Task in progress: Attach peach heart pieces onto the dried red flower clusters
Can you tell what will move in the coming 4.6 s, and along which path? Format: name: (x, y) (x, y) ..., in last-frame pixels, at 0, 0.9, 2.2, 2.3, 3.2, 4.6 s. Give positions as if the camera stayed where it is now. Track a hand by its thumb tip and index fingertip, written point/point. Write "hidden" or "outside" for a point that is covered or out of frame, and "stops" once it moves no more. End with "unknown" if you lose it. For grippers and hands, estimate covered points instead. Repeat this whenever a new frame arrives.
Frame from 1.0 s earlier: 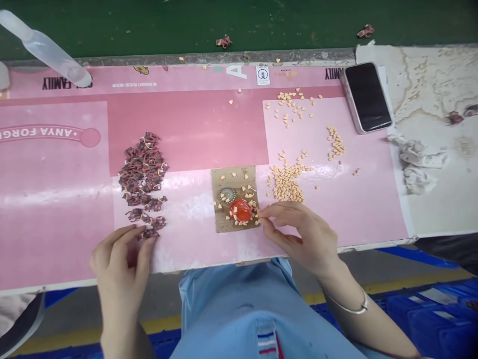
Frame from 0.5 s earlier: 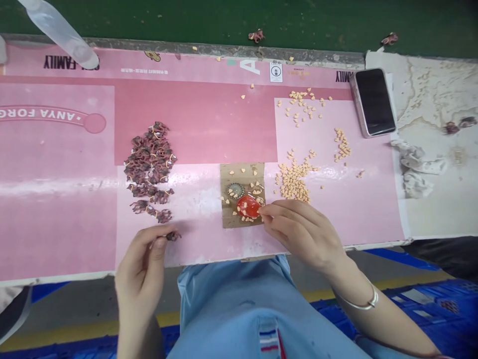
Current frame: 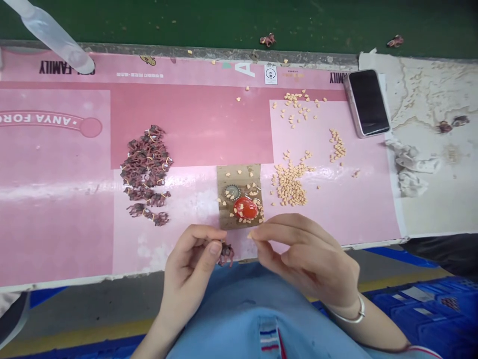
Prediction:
dried red flower cluster: (226, 254) (237, 226) (224, 13) stops
dried red flower cluster: (137, 210) (137, 210) (137, 210) (137, 210) (128, 228) (202, 233)
peach heart piece: (249, 236) (219, 231) hidden hidden hidden hidden
peach heart piece: hidden hidden hidden hidden (301, 207) (255, 212)
left hand: (216, 238)/(223, 237) (206, 222)/(205, 223) unknown
right hand: (256, 235)/(266, 271) (314, 205)/(325, 212) (315, 208)/(314, 210) (312, 209)/(310, 211) (306, 212)/(308, 218) (265, 222)/(258, 234)

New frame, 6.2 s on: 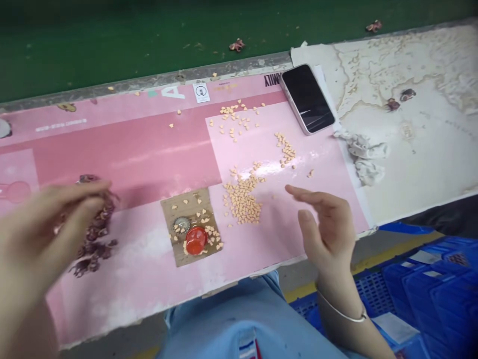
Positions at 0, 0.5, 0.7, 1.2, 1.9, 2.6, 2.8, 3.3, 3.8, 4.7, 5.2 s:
dried red flower cluster: hidden hidden hidden (80, 269) (54, 289) (42, 316) (58, 319) (75, 320) (117, 338) (96, 324) (81, 217)
peach heart piece: hidden hidden hidden hidden hidden (241, 224) (206, 251) (197, 252) (173, 300) (150, 285) hidden
right hand: (297, 210)/(298, 198) (316, 217)/(314, 213) (290, 204)/(284, 199) (276, 194)/(264, 197) (271, 191)/(264, 193) (241, 224)/(245, 232) (215, 259)/(212, 280) (202, 265)/(205, 281) (185, 290)/(174, 335) (262, 221)/(269, 232) (267, 204)/(260, 209)

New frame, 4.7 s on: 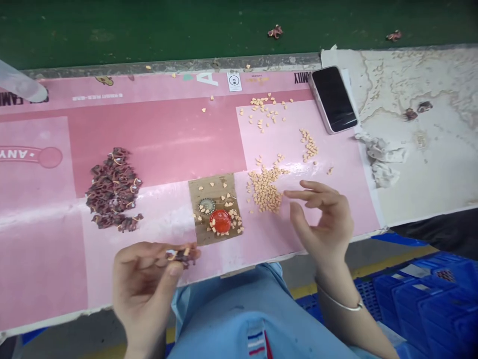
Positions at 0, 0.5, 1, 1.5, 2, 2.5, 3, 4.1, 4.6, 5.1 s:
dried red flower cluster: (181, 256) (159, 163) (143, 98) (132, 53) stops
dried red flower cluster: hidden hidden hidden hidden (121, 207) (154, 260) (189, 293) (127, 137) (141, 43) (141, 43)
peach heart piece: hidden hidden (291, 199) (247, 222) (227, 230) (221, 246) (201, 278) (128, 133) hidden hidden
right hand: (287, 207)/(298, 214) (288, 193)/(283, 197) (294, 197)/(295, 200) (252, 217)/(261, 238) (236, 230)/(228, 247) (227, 242)/(241, 277) (207, 272)/(243, 311) (285, 189)/(287, 190) (284, 186)/(276, 193) (287, 198)/(285, 201)

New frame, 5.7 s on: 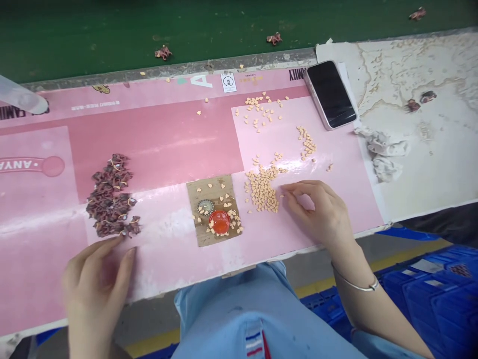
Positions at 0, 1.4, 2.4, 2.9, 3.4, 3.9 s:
dried red flower cluster: (131, 228) hidden (155, 245) (182, 257) (191, 259) (191, 259)
peach heart piece: hidden (224, 230) (227, 227) (221, 235) (193, 259) (196, 257)
left hand: (132, 252)/(121, 240) (148, 240)/(152, 232) (158, 248)/(154, 237) (191, 253)/(186, 248) (192, 253)/(193, 262) (196, 255)/(196, 266)
right hand: (286, 193)/(285, 195) (231, 230)/(234, 254) (235, 224)/(251, 242) (230, 232)/(248, 250) (203, 252)/(220, 278) (205, 253)/(198, 282)

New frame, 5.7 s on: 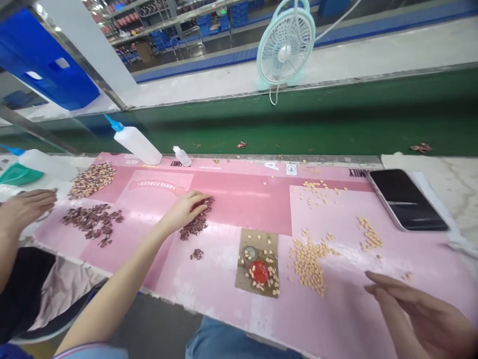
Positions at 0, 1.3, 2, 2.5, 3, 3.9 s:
dried red flower cluster: (197, 254) (229, 310) (233, 313) (231, 310) (231, 300) (230, 292)
left hand: (209, 206)/(208, 197) (249, 311)/(254, 319) (259, 307)/(262, 318) (260, 304)/(257, 322) (240, 294)/(237, 291) (226, 285)/(224, 276)

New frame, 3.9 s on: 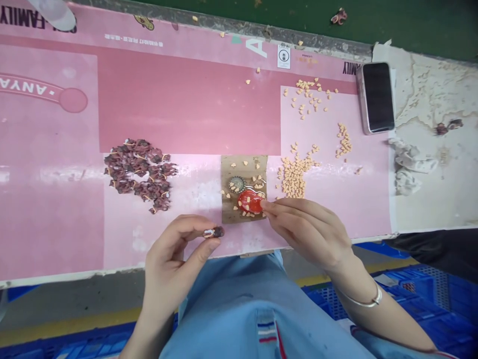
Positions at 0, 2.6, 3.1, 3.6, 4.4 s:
dried red flower cluster: (214, 232) hidden outside stops
right hand: (271, 215)/(264, 223) (313, 185)/(314, 183) (316, 179)/(311, 181) (324, 215)/(356, 243) (308, 250)/(311, 264)

